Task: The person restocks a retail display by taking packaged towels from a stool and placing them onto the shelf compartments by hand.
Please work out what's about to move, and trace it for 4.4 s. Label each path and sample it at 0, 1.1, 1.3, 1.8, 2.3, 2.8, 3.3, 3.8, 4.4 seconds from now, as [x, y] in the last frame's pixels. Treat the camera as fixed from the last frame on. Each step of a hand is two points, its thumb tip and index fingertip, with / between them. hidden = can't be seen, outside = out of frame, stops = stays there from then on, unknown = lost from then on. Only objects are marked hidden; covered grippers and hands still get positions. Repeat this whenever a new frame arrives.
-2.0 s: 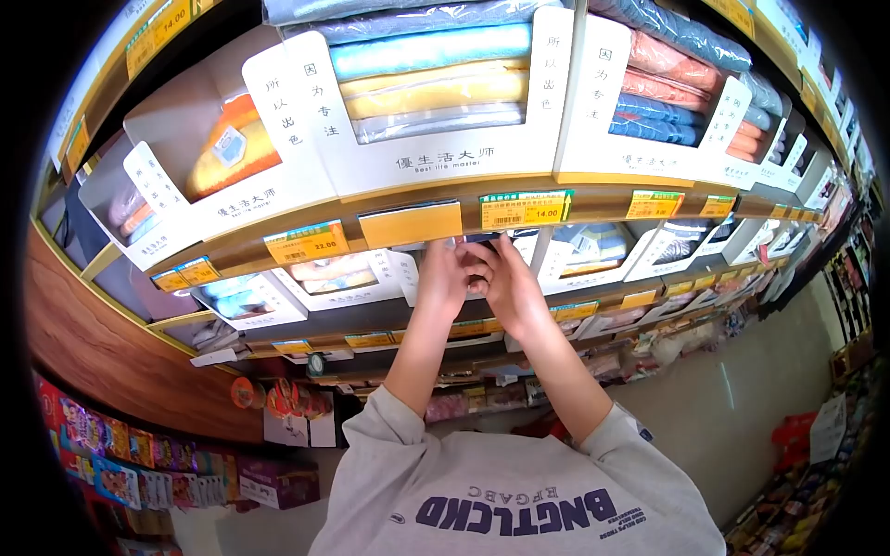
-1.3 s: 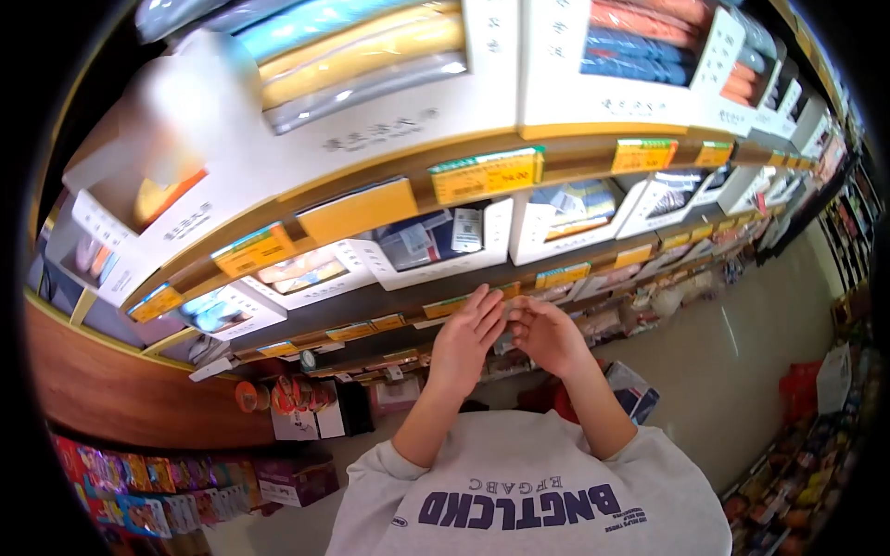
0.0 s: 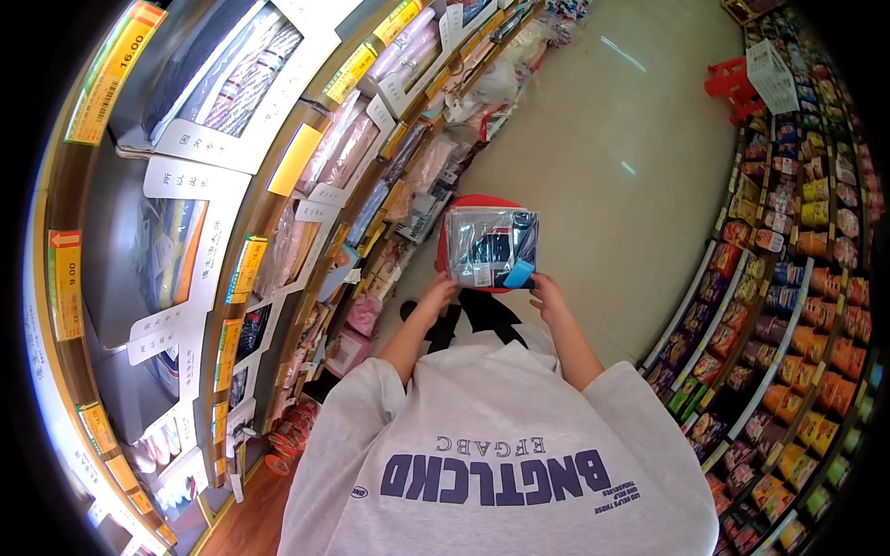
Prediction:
navy and gray packaged towel with blue tag: [491, 247] [260, 320] [205, 378] [162, 429] [151, 431] [141, 422] [145, 370] [160, 372] [160, 372]
left hand: [452, 278]/[451, 273] [274, 407]/[258, 378] [243, 443]/[221, 422] [196, 469]/[183, 445] [178, 476]/[164, 456] [142, 435]/[136, 416] [129, 381]/[138, 376] [192, 427]/[187, 403] [355, 322]/[367, 311]
right hand: [533, 274]/[535, 272] [366, 328]/[332, 287] [288, 371]/[256, 341] [191, 423]/[173, 401] [145, 401]/[144, 386] [142, 418]/[145, 416] [131, 362]/[136, 384] [186, 402]/[189, 416] [381, 309]/[367, 318]

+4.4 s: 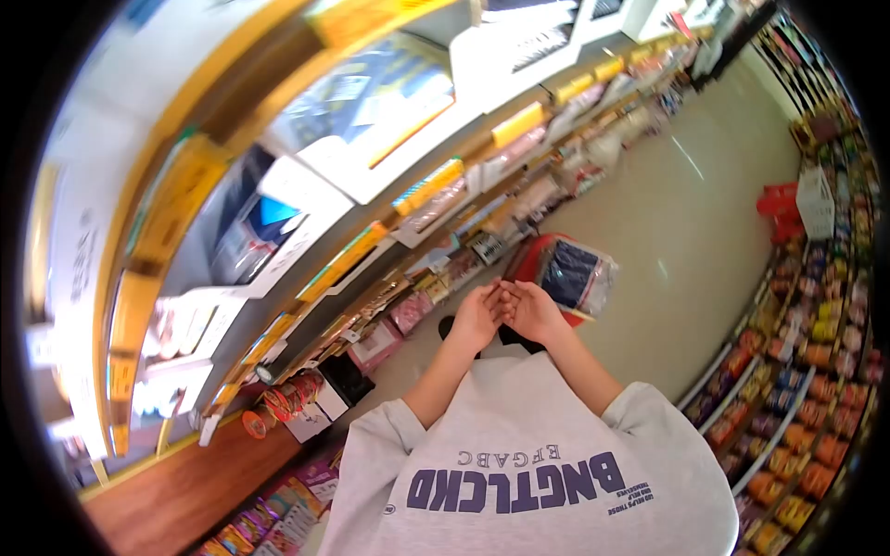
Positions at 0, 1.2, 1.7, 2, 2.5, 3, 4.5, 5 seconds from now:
navy packaged towel with red stripe: [574, 277] [588, 264] [562, 222] [484, 238] [287, 279] [247, 277] [228, 233] [232, 229]
left hand: [489, 287]/[500, 282] [562, 277]/[557, 282] [530, 259]/[535, 249] [455, 303]/[450, 265] [304, 353]/[291, 315] [256, 331]/[256, 301] [193, 229]/[227, 210] [253, 284]/[265, 262]
right hand: [519, 283]/[505, 286] [606, 291]/[595, 294] [603, 260]/[582, 248] [585, 275]/[522, 243] [412, 319]/[361, 272] [328, 265]/[298, 262] [232, 198]/[222, 222] [277, 244]/[261, 258]

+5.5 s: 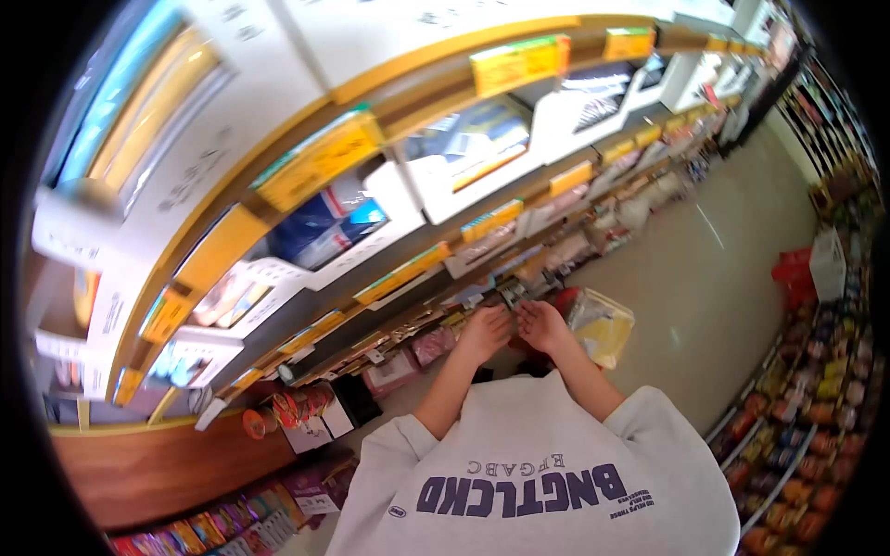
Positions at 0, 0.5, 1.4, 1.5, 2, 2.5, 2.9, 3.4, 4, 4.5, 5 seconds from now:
yellow and gray packaged towel: [599, 328] [599, 328] [614, 325] [616, 322] [652, 235] [564, 211] [402, 249] [333, 261] [309, 226] [318, 207] [319, 212]
left hand: [494, 308]/[505, 307] [551, 343]/[552, 347] [582, 339]/[569, 339] [585, 338]/[576, 339] [618, 255]/[618, 245] [550, 287]/[540, 247] [412, 328]/[401, 285] [331, 314]/[329, 277] [278, 235]/[291, 207] [287, 201]/[308, 188] [300, 210]/[335, 211]
right hand: [533, 302]/[521, 302] [599, 359]/[589, 359] [624, 354]/[619, 358] [626, 351]/[621, 354] [676, 273]/[662, 260] [634, 267]/[596, 229] [480, 309]/[449, 265] [389, 289]/[362, 258] [338, 197]/[320, 191] [332, 182]/[312, 194] [347, 186]/[330, 220]

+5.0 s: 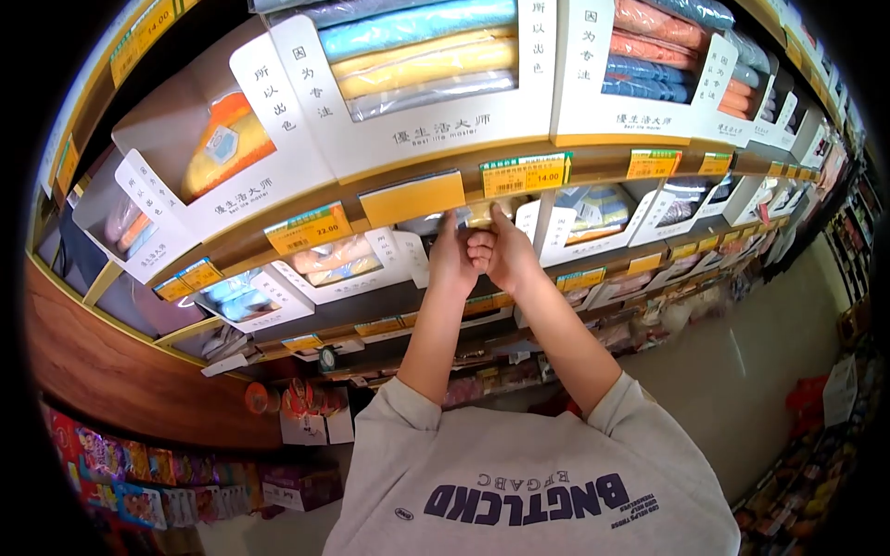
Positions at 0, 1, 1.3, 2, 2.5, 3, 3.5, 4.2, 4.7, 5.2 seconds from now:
yellow and gray packaged towel: [630, 400] [630, 400] [630, 400] [630, 402] [636, 389] [664, 334] [641, 284] [497, 268] [472, 253] [466, 220]
left hand: [452, 210]/[482, 222] [569, 385]/[572, 388] [581, 414]/[585, 419] [610, 411]/[599, 419] [619, 397]/[614, 398] [644, 346]/[646, 347] [622, 344]/[619, 310] [484, 329]/[474, 292] [454, 286]/[463, 268] [451, 221]/[466, 215]
right hand: [497, 208]/[477, 228] [581, 379]/[564, 385] [593, 413]/[575, 416] [627, 429]/[616, 433] [639, 406]/[628, 407] [668, 363]/[661, 354] [659, 339]/[642, 303] [531, 313]/[499, 282] [511, 272]/[488, 259] [501, 199]/[477, 204]

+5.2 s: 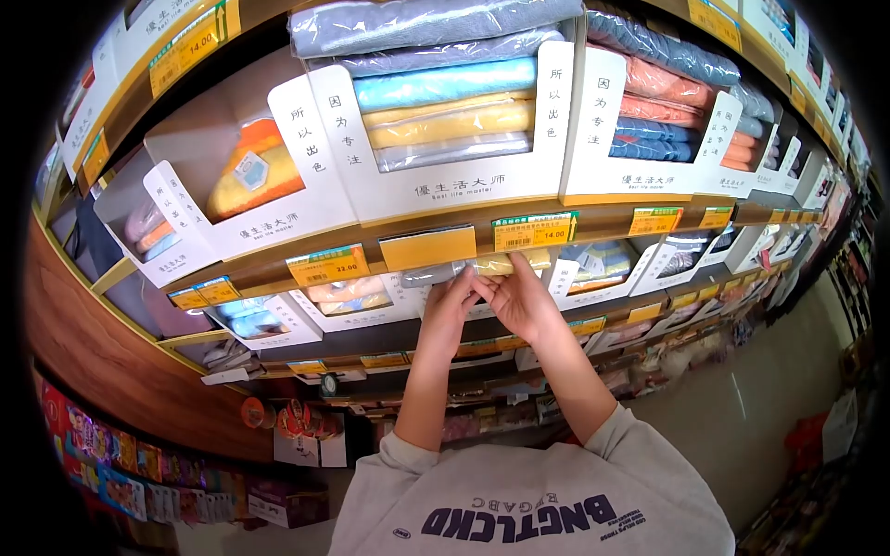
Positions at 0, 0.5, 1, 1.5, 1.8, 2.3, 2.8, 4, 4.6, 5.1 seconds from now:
navy and gray packaged towel: [628, 446] [628, 446] [628, 446] [628, 446] [628, 446] [628, 446] [628, 446] [595, 473] [590, 423] [549, 348]
left hand: [462, 268]/[476, 263] [464, 253]/[479, 261] [471, 290]/[475, 280] [483, 325]/[481, 308] [489, 338]/[488, 324] [536, 356]/[541, 341] [583, 443]/[583, 442] [583, 467]/[573, 468] [559, 429]/[556, 412] [495, 378]/[487, 347]
right hand: [510, 250]/[487, 254] [497, 251]/[482, 265] [494, 294]/[484, 290] [497, 321]/[499, 301] [502, 343]/[506, 323] [540, 378]/[536, 358] [599, 454]/[593, 454] [612, 487]/[605, 492] [606, 449]/[603, 441] [588, 387]/[588, 357]

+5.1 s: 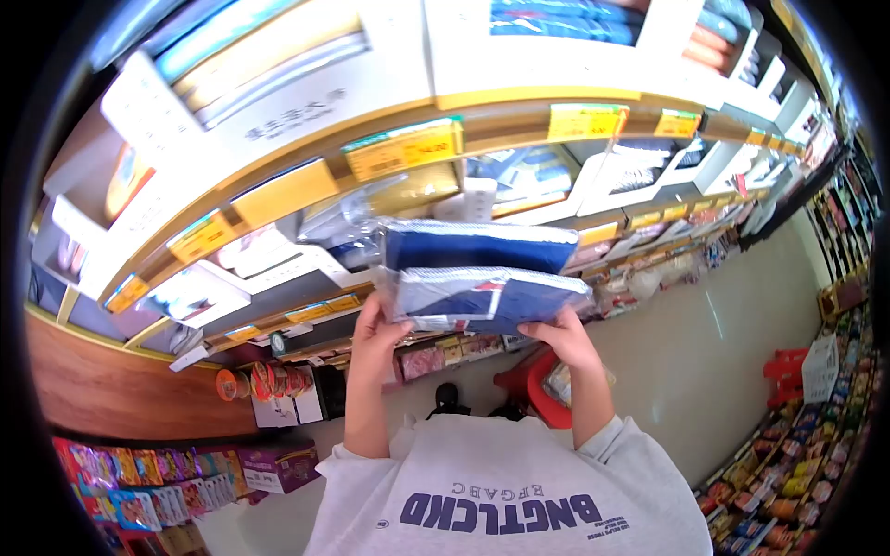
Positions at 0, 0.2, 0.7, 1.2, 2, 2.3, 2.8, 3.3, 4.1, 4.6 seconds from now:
navy and gray packaged towel: [480, 282] [424, 252] [381, 226] [375, 205] [393, 195] [398, 203] [393, 195] [354, 191] hidden hidden
yellow and gray packaged towel: [559, 382] [559, 382] [559, 382] [559, 382] [559, 382] [559, 382] [559, 382] [559, 382] [559, 382] [563, 406]
left hand: [408, 327]/[396, 290] [355, 309]/[344, 275] [292, 287]/[298, 253] [350, 280]/[323, 242] [389, 212]/[370, 164] [396, 224]/[369, 200] [384, 231]/[358, 172] [516, 375]/[522, 344] [552, 374]/[542, 376] [561, 395]/[550, 399]
right hand: [523, 330]/[521, 293] [479, 296]/[482, 255] [478, 208]/[459, 193] [429, 255]/[418, 218] [369, 168]/[375, 165] [373, 178]/[384, 178] [389, 216]/[375, 193] [541, 373]/[543, 367] [590, 419]/[593, 420] [583, 416]/[575, 425]

